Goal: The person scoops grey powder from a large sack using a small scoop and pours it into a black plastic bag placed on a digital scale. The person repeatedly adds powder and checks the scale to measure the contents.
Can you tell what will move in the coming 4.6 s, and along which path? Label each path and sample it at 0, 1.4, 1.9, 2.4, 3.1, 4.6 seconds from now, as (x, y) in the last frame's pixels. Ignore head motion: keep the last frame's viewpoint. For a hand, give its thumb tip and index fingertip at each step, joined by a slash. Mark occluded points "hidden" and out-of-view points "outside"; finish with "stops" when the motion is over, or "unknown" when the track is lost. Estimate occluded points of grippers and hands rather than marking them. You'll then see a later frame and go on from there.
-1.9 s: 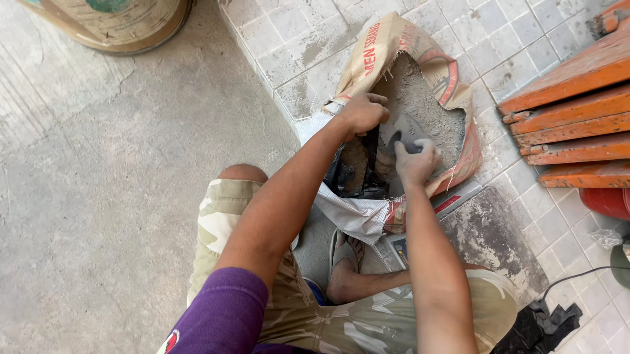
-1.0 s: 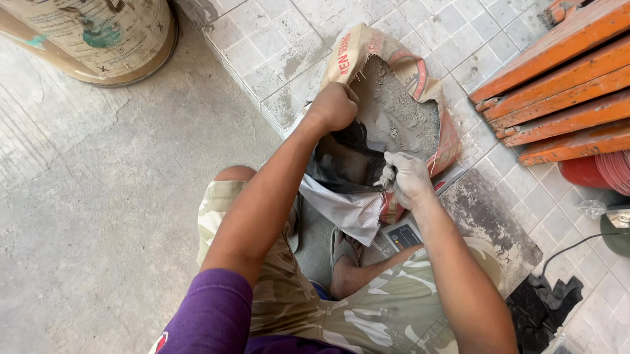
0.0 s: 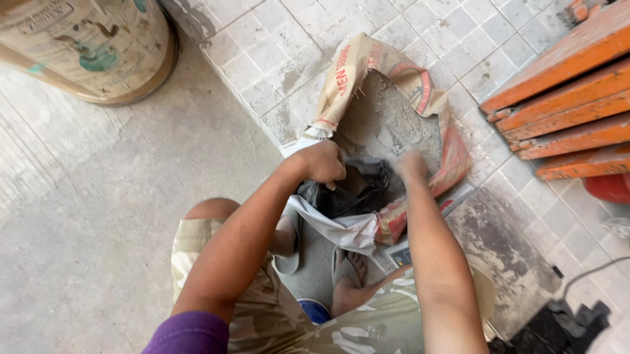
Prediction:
black plastic bag: (352, 187) (333, 173) (337, 184) (334, 195) (328, 190) (363, 194)
small grey scoop cup: hidden hidden (353, 124) (318, 190) (324, 174) hidden
left hand: (342, 174)/(337, 175) (330, 151)/(335, 155) (339, 146)/(346, 142) (342, 140)/(352, 138) (341, 135)/(350, 140) (362, 125)/(364, 109)
right hand: (390, 154)/(399, 154) (337, 134)/(346, 138) (367, 126)/(373, 126) (360, 154)/(366, 151) (346, 182)/(339, 170) (422, 167)/(431, 179)

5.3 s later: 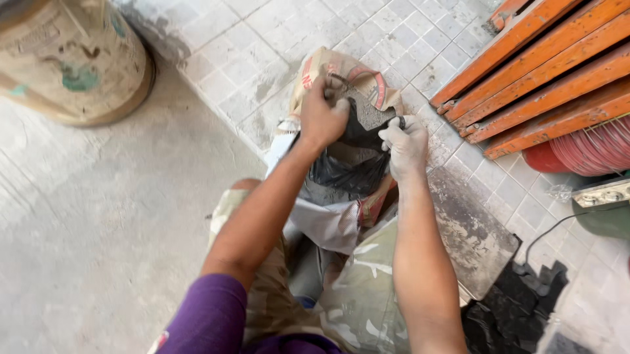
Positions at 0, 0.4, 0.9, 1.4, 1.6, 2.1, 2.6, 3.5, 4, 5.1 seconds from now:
black plastic bag: (352, 157) (395, 154) (506, 213) (539, 239) (518, 239) (497, 234) (498, 234) (505, 238) (509, 237) (507, 219)
left hand: (342, 101)/(342, 89) (403, 86)/(397, 91) (534, 148)/(545, 136) (558, 192)/(579, 180) (541, 196)/(558, 184) (519, 199)/(527, 183) (517, 200)/(507, 170) (521, 209)/(516, 169) (535, 215)/(518, 174) (536, 161)/(513, 166)
right hand: (380, 129)/(391, 126) (439, 160)/(449, 161) (585, 221)/(597, 217) (606, 262)/(623, 264) (574, 250)/(592, 260) (554, 242)/(550, 247) (542, 244)/(557, 249) (541, 243)/(569, 244) (543, 244)/(575, 248) (582, 216)/(590, 225)

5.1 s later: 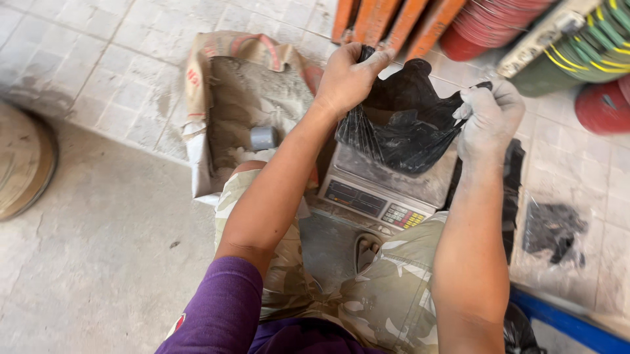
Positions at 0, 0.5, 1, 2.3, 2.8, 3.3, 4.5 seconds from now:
black plastic bag: (399, 123) (260, 139) (246, 149) (227, 161) (228, 162) (229, 158) (219, 170)
small grey scoop cup: (263, 138) hidden hidden hidden hidden (223, 123) (245, 156)
left hand: (387, 55)/(376, 70) (253, 83)/(241, 98) (214, 121)/(209, 128) (209, 151)/(219, 143) (210, 160)/(220, 145) (201, 136)/(209, 142) (197, 119)/(204, 130)
right hand: (463, 89)/(473, 93) (286, 88)/(295, 81) (272, 116)/(287, 103) (238, 126)/(260, 118) (221, 125)/(239, 118) (226, 119)/(236, 113) (243, 167)/(248, 139)

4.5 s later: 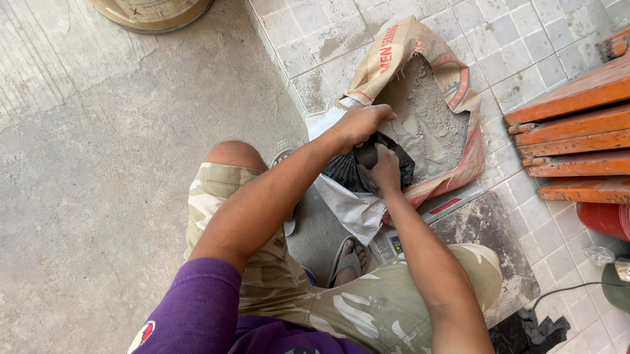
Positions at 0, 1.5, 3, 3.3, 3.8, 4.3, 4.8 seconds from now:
black plastic bag: (362, 167) (386, 149) (371, 164) (360, 165) (374, 156) (376, 159) (372, 163)
small grey scoop cup: (367, 155) (428, 119) (405, 121) (372, 152) (377, 147) (435, 118) hidden
left hand: (391, 116)/(380, 124) (394, 142)/(383, 148) (385, 120)/(379, 120) (389, 116)/(378, 122) (387, 112)/(379, 123) (383, 120)/(376, 130) (391, 127)/(380, 129)
right hand: (355, 162)/(377, 142) (414, 118)/(438, 118) (420, 122)/(417, 116) (375, 150)/(373, 146) (370, 165)/(366, 155) (441, 113)/(458, 123) (411, 128)/(408, 137)

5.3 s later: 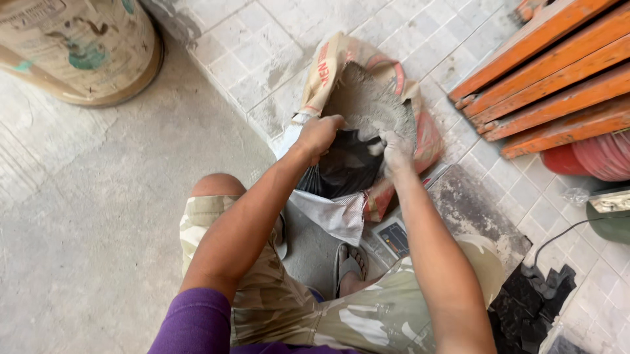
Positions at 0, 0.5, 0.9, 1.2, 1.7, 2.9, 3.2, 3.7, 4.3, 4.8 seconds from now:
black plastic bag: (345, 165) (405, 150) (504, 192) (559, 248) (533, 254) (528, 247) (528, 247) (527, 246) (517, 209) (375, 164)
left hand: (349, 124)/(336, 128) (398, 99)/(387, 99) (530, 139)/(515, 136) (600, 203)/(591, 197) (593, 211)/(570, 208) (558, 221)/(532, 215) (559, 221)/(534, 214) (551, 218)/(532, 217) (565, 159)/(532, 164) (402, 123)/(372, 126)
right hand: (385, 133)/(385, 139) (448, 135)/(456, 144) (579, 193)/(592, 215) outside (588, 274)/(593, 280) (566, 250)/(616, 262) (566, 250)/(612, 259) (564, 251)/(596, 259) outside (407, 136)/(413, 146)

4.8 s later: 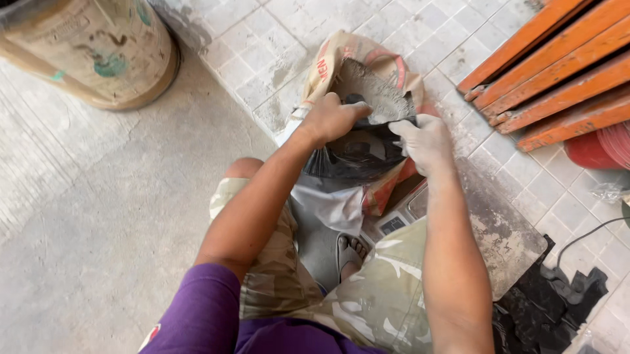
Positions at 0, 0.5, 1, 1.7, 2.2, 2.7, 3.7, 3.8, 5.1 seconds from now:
black plastic bag: (356, 152) (338, 154) (322, 149) (313, 140) (315, 138) (323, 145) (302, 169) (302, 170) (324, 159)
small grey scoop cup: (353, 142) (349, 140) (346, 139) hidden hidden (338, 106) (327, 156) (331, 156) (363, 141)
left hand: (372, 108)/(351, 114) (343, 134)/(328, 144) (330, 125)/(317, 134) (316, 121)/(309, 132) (318, 126)/(312, 135) (319, 124)/(315, 133) (301, 104)/(309, 117) (301, 104)/(309, 118) (320, 114)/(324, 130)
right hand: (390, 125)/(398, 135) (372, 102)/(377, 97) (338, 141)/(363, 133) (323, 107)/(344, 115) (327, 104)/(341, 115) (343, 100)/(347, 103) (332, 154)/(337, 145) (328, 161)/(339, 148) (359, 124)/(380, 135)

